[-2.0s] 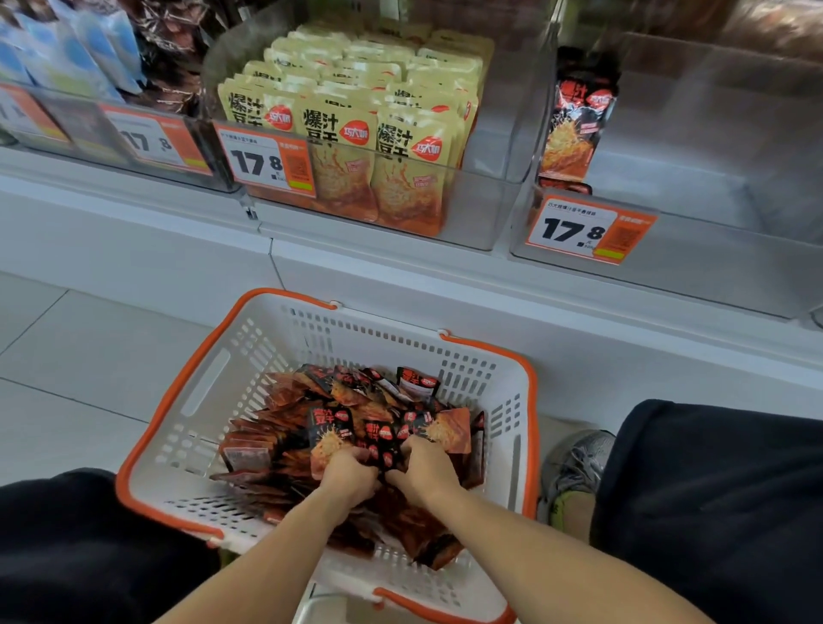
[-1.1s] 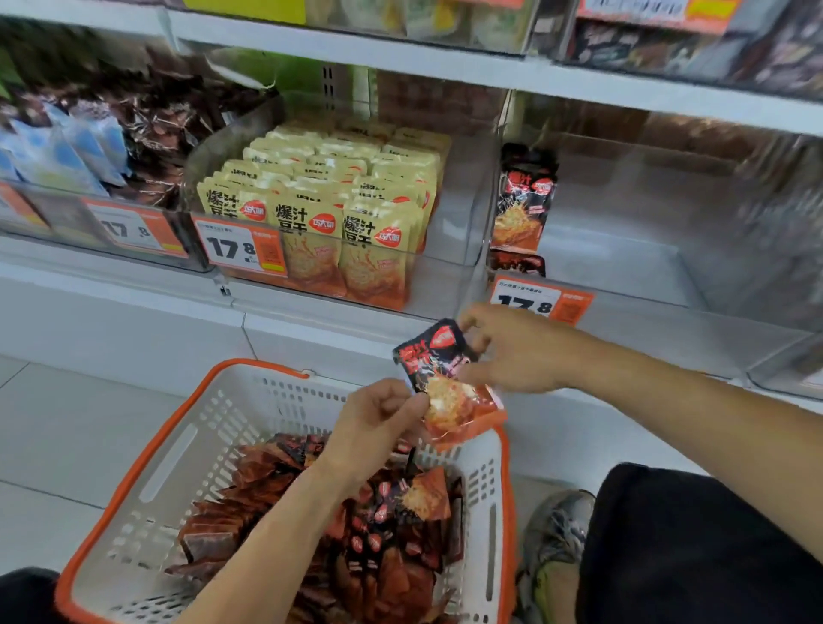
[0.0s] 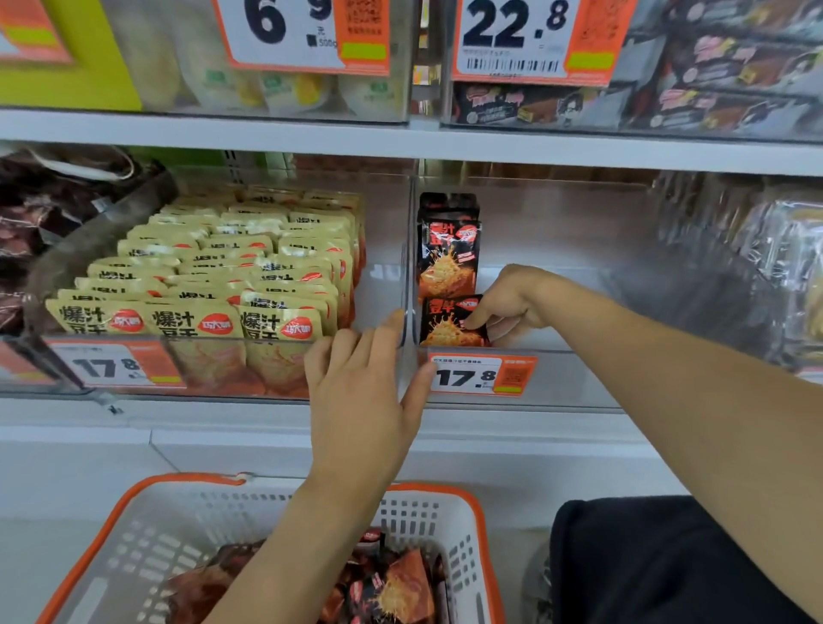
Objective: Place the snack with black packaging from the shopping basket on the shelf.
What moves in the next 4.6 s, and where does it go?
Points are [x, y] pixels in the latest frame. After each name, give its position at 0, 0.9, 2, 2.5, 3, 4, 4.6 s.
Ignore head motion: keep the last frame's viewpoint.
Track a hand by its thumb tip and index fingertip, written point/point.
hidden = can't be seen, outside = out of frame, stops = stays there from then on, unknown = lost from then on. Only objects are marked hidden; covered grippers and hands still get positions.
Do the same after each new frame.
black and orange snack packet: [455, 328] [448, 268] [442, 264] [445, 266] [449, 269] [440, 330] [440, 330]
black and orange snack packet: hidden hidden hidden hidden hidden [391, 604] [389, 539]
left hand: [429, 360]/[395, 320] [411, 360]/[396, 317] [406, 372]/[396, 320] [406, 376]/[396, 323] [402, 374]/[397, 324] outside/[366, 593] [364, 548]/[354, 541]
right hand: [464, 329]/[476, 320] [452, 276]/[475, 226] [448, 282]/[450, 211] [471, 284]/[454, 208] [468, 273]/[483, 204] [400, 608]/[396, 577] [406, 557]/[403, 524]

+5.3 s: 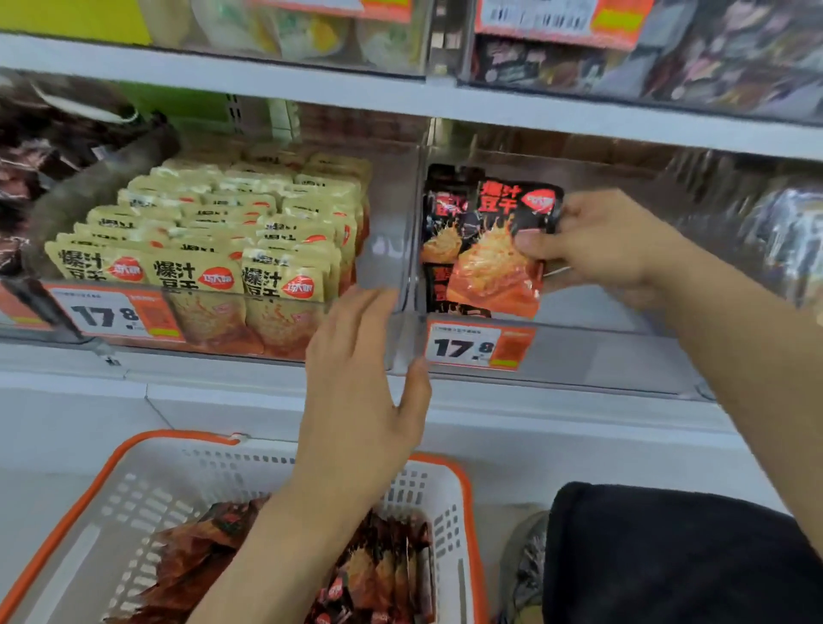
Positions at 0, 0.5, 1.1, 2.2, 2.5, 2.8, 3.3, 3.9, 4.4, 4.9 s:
black and orange snack packet: [504, 247] [456, 298] [455, 283] [450, 238] [450, 243] [448, 242] [448, 233] [449, 238] [454, 258] [454, 258]
left hand: [416, 355]/[392, 294] [420, 376]/[399, 299] [418, 376]/[400, 300] [420, 377]/[404, 299] [420, 375]/[404, 299] [419, 376]/[406, 301] [418, 376]/[406, 302] [417, 378]/[405, 302] [405, 431]/[410, 413] [355, 621]/[347, 557]
right hand: [513, 245]/[510, 234] [462, 305]/[469, 293] [462, 322]/[465, 292] [445, 268]/[474, 190] [443, 269]/[469, 186] [446, 275]/[464, 189] [445, 256]/[467, 190] [449, 275]/[466, 190] [445, 301]/[440, 294] [377, 616]/[381, 563]

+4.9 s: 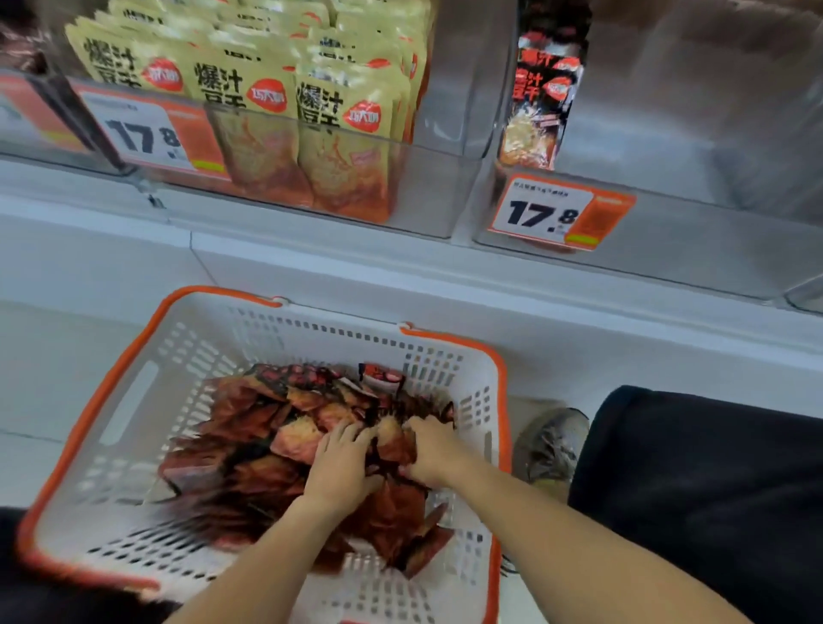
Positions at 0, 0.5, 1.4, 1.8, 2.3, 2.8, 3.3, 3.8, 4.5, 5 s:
black and orange snack packet: [393, 440] [383, 423] [563, 166] [528, 168] [526, 138] [529, 162] [529, 162] [529, 162] [529, 162] hidden
black and orange snack packet: hidden hidden hidden hidden hidden hidden hidden [392, 436] [456, 313] [563, 144]
left hand: [382, 472]/[376, 423] [388, 379]/[379, 376] [509, 199]/[489, 111] [507, 193]/[478, 111] [506, 194]/[481, 104] [426, 294]/[437, 286] [383, 461]/[378, 427] [384, 420]/[384, 432] [444, 316]/[444, 314] [461, 245]/[458, 155]
right hand: [402, 470]/[407, 431] [370, 424]/[378, 408] [557, 177]/[572, 169] [543, 201]/[549, 162] [520, 161]/[563, 100] [555, 68]/[554, 52] [424, 434]/[418, 420] [388, 438]/[394, 455] [467, 307]/[450, 263] [586, 149]/[575, 100]

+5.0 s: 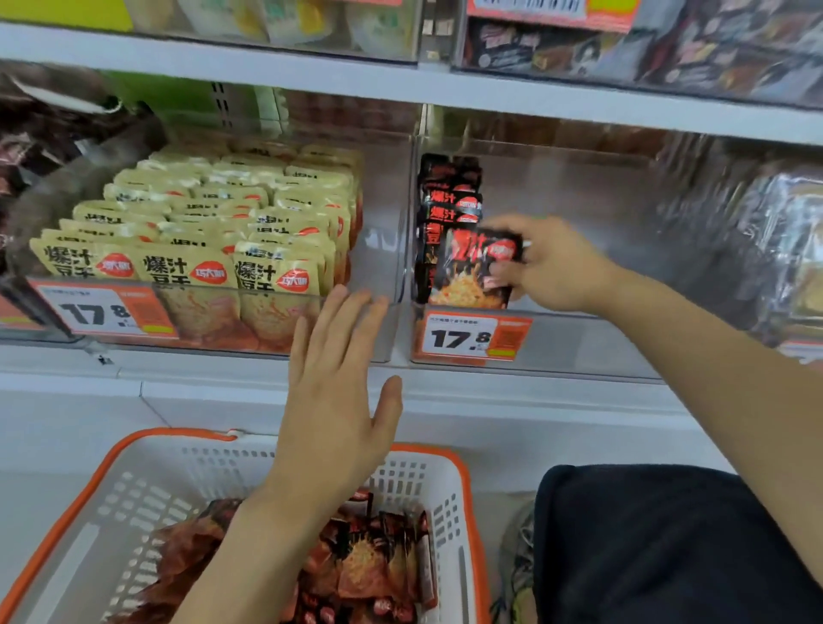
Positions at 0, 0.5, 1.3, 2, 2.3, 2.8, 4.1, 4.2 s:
black and orange snack packet: [473, 273] [460, 289] [460, 289] [460, 289] [460, 289] [460, 289] hidden hidden
black and orange snack packet: hidden hidden outside [362, 538] [369, 445] [410, 421] [461, 287] [461, 287]
left hand: [394, 375]/[380, 300] [380, 379]/[380, 336] outside [346, 521]/[343, 511] [333, 438]/[333, 428] [365, 439]/[361, 392] [399, 397]/[402, 350] [397, 431]/[407, 409]
right hand: [492, 274]/[477, 237] [493, 237]/[489, 216] outside [378, 512]/[383, 501] [367, 389]/[395, 423] [419, 419]/[407, 399] [495, 236]/[490, 211] [491, 232]/[480, 219]

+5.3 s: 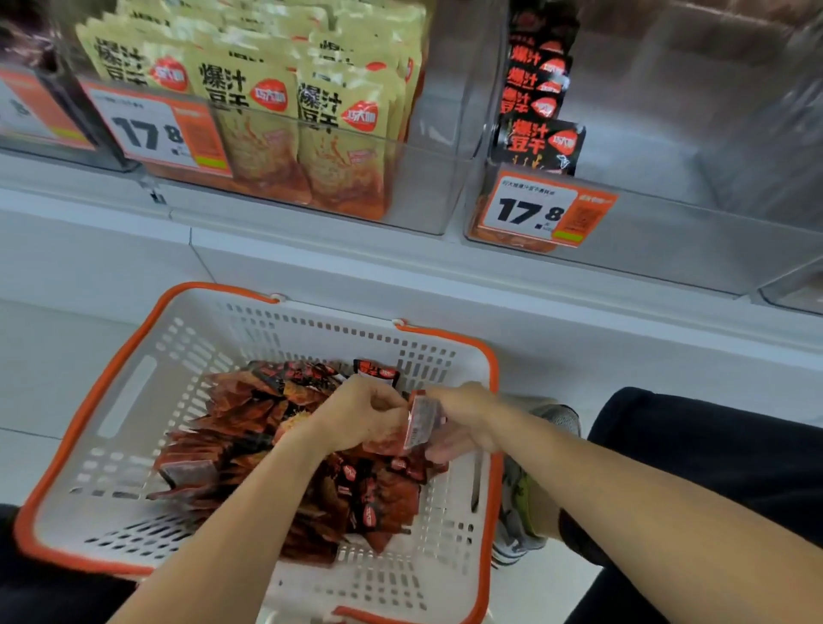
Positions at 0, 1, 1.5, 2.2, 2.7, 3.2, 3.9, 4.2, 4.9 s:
black and orange snack packet: [414, 425] [627, 47] [543, 157] [550, 148] [550, 148] [550, 148] hidden hidden hidden
black and orange snack packet: hidden hidden hidden hidden [301, 435] [346, 428] [607, 77] [547, 155] [540, 153]
left hand: [409, 413]/[410, 422] [439, 200]/[425, 117] [465, 230]/[453, 148] [340, 424]/[333, 420] [293, 441]/[276, 426] [328, 433]/[333, 422] [480, 154]/[485, 92] [503, 164]/[502, 78] [505, 177]/[499, 84]
right hand: [421, 389]/[430, 412] [649, 70]/[712, 14] [556, 170]/[576, 126] [381, 394]/[378, 379] [354, 457]/[357, 451] [362, 431]/[377, 412] [632, 50]/outside [555, 152]/[578, 120] [541, 176]/[541, 165]

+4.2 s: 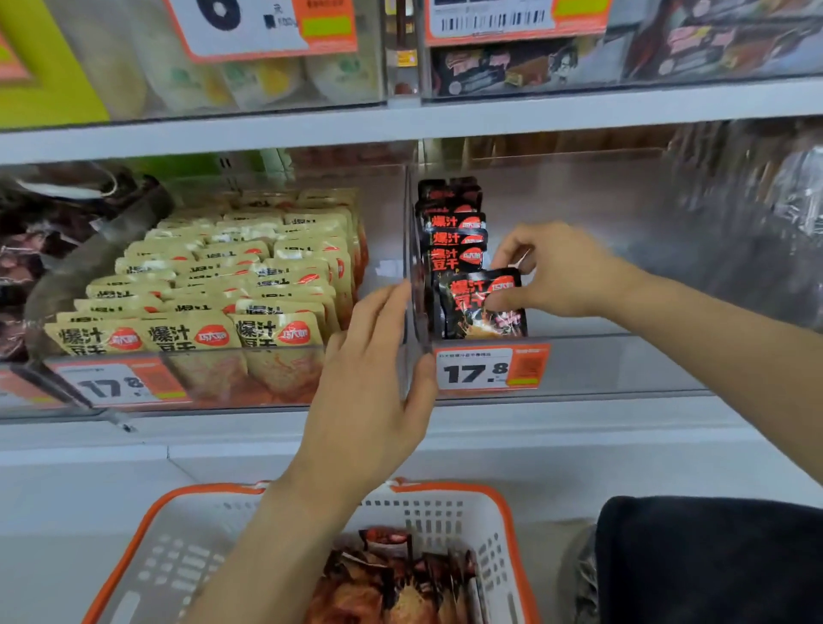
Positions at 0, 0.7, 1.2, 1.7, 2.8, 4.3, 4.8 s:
black and orange snack packet: [480, 310] [476, 303] [458, 295] [460, 263] [456, 275] [457, 285] [454, 288]
right hand: [484, 308]/[497, 274] [482, 326]/[482, 309] [455, 320]/[458, 278] [446, 281]/[480, 194] [462, 293]/[447, 161] [458, 307]/[444, 188] [451, 307]/[451, 202]

